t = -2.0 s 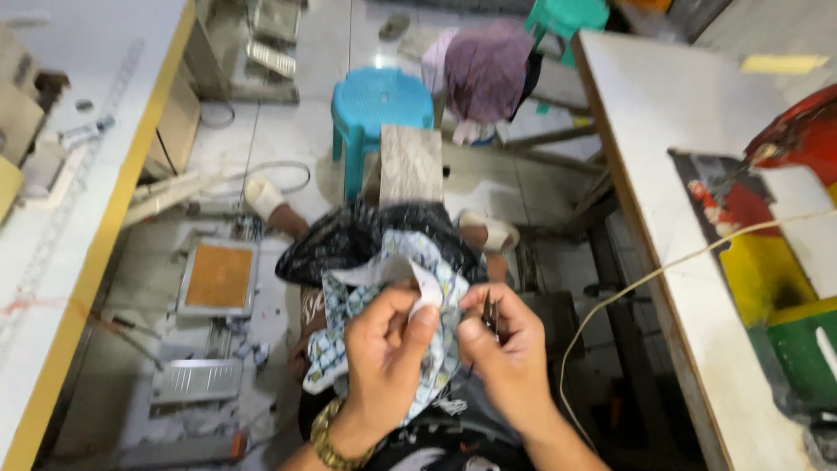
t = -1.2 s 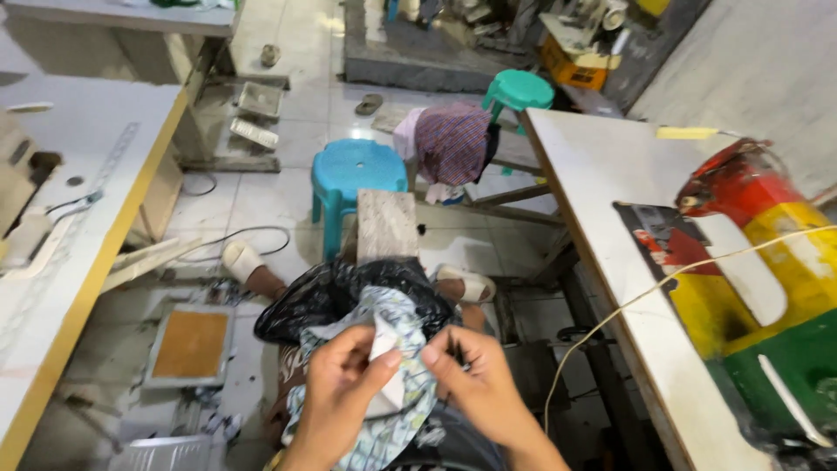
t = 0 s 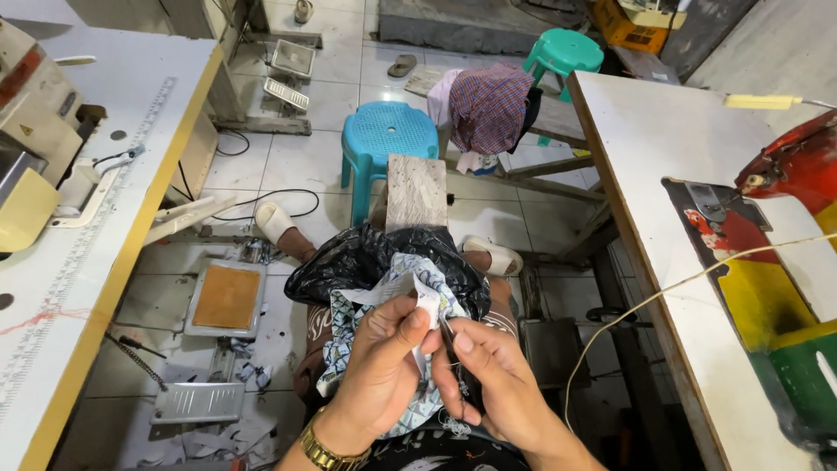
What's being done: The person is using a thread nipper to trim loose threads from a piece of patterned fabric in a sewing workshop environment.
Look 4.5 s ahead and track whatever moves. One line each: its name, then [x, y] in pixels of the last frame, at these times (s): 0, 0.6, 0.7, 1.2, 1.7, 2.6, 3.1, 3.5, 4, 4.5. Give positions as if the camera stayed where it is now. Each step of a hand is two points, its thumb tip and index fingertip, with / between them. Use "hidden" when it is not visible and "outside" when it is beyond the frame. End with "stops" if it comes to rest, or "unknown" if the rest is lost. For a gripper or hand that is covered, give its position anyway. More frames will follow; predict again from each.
blue patterned fabric garment: [399, 327] [400, 322] [401, 322] [398, 318] [400, 323] [388, 335] [395, 345] [413, 348] [409, 333] [406, 331]
black thread nipper: [454, 351] [476, 357] [477, 356] [468, 350] [477, 375] [482, 350] [513, 352] [543, 337] [529, 348] [498, 363]
left hand: [426, 315]/[431, 322] [445, 326]/[457, 334] [445, 324]/[458, 329] [441, 328]/[444, 340] [446, 334]/[447, 339] [419, 312]/[423, 317] [457, 353]/[459, 359] [456, 359]/[453, 341] [470, 392]/[470, 356] [443, 347]/[450, 341]
right hand: [456, 334]/[421, 353] [476, 340]/[454, 369] [482, 335]/[456, 368] [473, 339]/[445, 363] [466, 342]/[460, 371] [443, 343]/[454, 360] [465, 373]/[461, 335] [489, 337]/[514, 335] [478, 361]/[479, 344] [490, 373]/[477, 384]

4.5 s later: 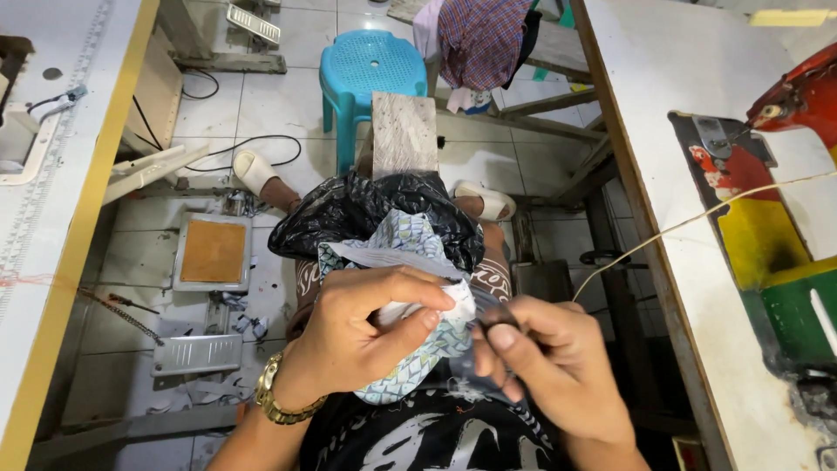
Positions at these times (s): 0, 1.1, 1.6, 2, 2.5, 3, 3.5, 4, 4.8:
blue patterned fabric garment: [396, 294] [400, 285] [400, 286] [401, 283] [399, 283] [396, 286] [407, 293] [412, 279] [409, 276]
black thread nipper: [498, 324] [490, 338] [488, 336] [512, 320] [568, 319] [508, 334] [521, 334] [502, 338] [505, 320]
left hand: [438, 310]/[446, 304] [458, 329]/[451, 320] [460, 329]/[452, 323] [468, 335]/[459, 326] [442, 340]/[440, 288] [462, 353]/[468, 283] [462, 337]/[477, 273] [462, 312]/[446, 323] [443, 315]/[438, 349]
right hand: [490, 335]/[475, 346] [483, 341]/[477, 363] [485, 340]/[476, 361] [513, 320]/[496, 334] [604, 317]/[530, 301] [482, 343]/[481, 328] [470, 344]/[474, 333] [489, 353]/[488, 382] [498, 330]/[488, 357]

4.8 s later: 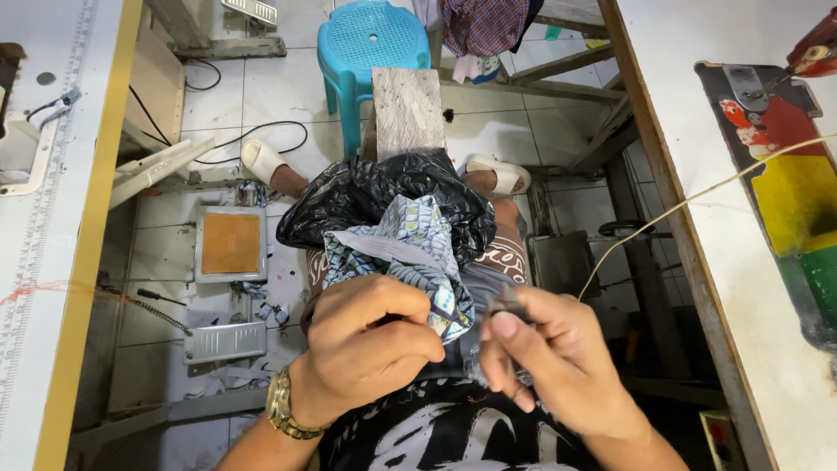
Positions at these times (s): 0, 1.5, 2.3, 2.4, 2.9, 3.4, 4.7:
black thread nipper: [505, 310] [497, 348] [496, 343] [496, 343] [493, 338] [595, 317] [553, 324]
left hand: [437, 308]/[433, 344] [437, 315]/[436, 358] [440, 323]/[438, 365] [440, 327]/[438, 366] [442, 317]/[434, 364] [445, 329]/[446, 373] [488, 336]/[458, 358]
right hand: [497, 321]/[488, 349] [488, 363]/[489, 393] [484, 354]/[517, 394] [484, 354]/[520, 391] [473, 346]/[511, 390] [588, 308]/[569, 329] [508, 327]/[507, 334]

